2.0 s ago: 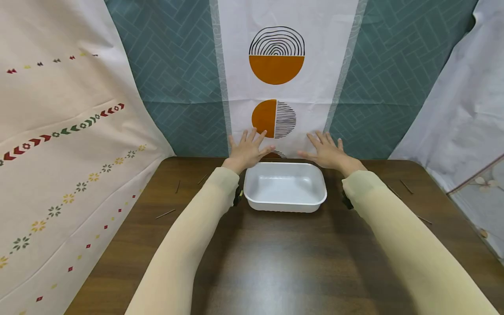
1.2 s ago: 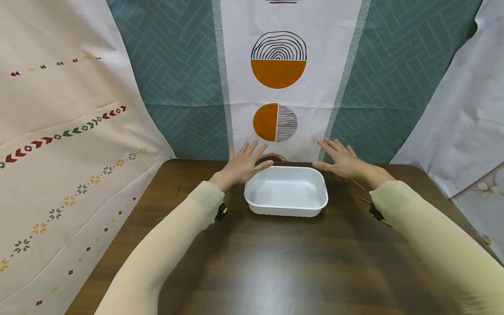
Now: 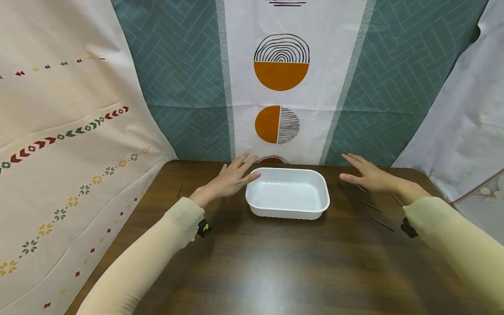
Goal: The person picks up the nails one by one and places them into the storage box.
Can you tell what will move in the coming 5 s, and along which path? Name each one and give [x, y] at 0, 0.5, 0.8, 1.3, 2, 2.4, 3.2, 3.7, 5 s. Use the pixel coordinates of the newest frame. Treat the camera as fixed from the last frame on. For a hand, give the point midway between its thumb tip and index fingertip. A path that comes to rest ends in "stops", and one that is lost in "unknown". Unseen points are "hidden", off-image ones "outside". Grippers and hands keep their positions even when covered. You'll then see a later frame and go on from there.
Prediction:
right hand: [340, 166] [347, 163] [350, 162] [355, 163] [355, 170] [355, 172] [355, 173] [356, 176] [352, 182]

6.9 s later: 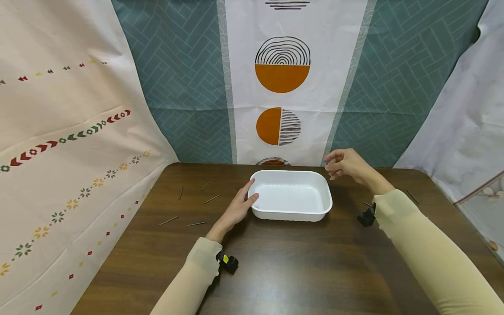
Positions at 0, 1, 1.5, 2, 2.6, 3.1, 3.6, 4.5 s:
thin metal nail: [327, 164] [310, 173] [300, 179] [293, 183] [284, 187] [280, 191] [280, 197] [283, 198]
right hand: [322, 164] [306, 170] [296, 174] [289, 178] [281, 179] [277, 182] [277, 189] [279, 194]

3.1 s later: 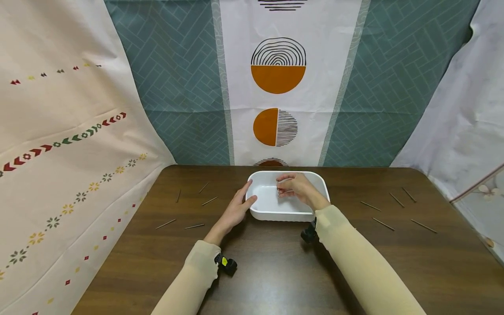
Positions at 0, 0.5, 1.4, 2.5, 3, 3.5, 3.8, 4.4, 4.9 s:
right hand: [274, 183] [275, 190] [276, 194] [275, 189] [280, 182] [296, 174] [307, 171] [338, 170] [357, 181]

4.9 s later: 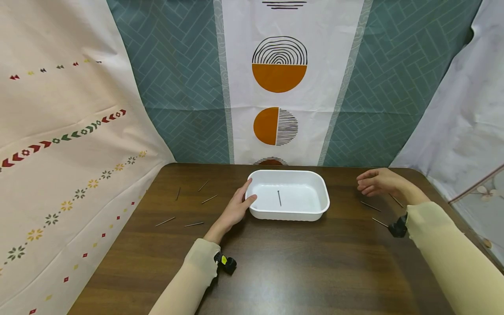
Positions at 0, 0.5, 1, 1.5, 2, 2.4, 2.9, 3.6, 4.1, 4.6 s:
thin metal nail: [370, 206] [370, 206] [370, 206] [370, 206] [366, 205] [366, 203] [368, 197] [362, 188] [352, 180] [339, 175]
right hand: [357, 181] [362, 187] [362, 193] [363, 196] [361, 201] [361, 201] [363, 195] [356, 184] [346, 176] [335, 171]

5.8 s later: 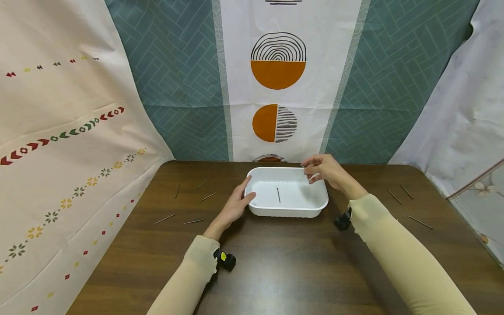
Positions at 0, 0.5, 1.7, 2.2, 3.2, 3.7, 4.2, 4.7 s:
thin metal nail: [306, 172] [300, 176] [289, 183] [285, 189] [281, 194] stops
right hand: [301, 168] [295, 171] [284, 176] [281, 181] [278, 187] stops

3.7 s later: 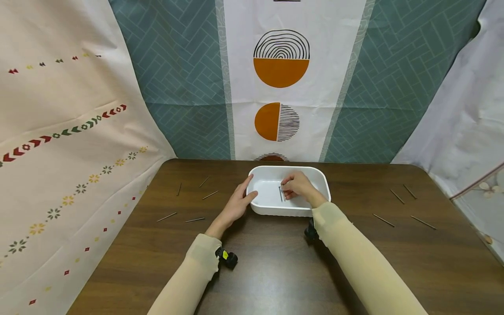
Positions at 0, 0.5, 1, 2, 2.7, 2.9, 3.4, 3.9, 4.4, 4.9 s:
right hand: [279, 188] [279, 187] [279, 187] [281, 180] [290, 174] [298, 171] [328, 165] [359, 169] [366, 182] [373, 194]

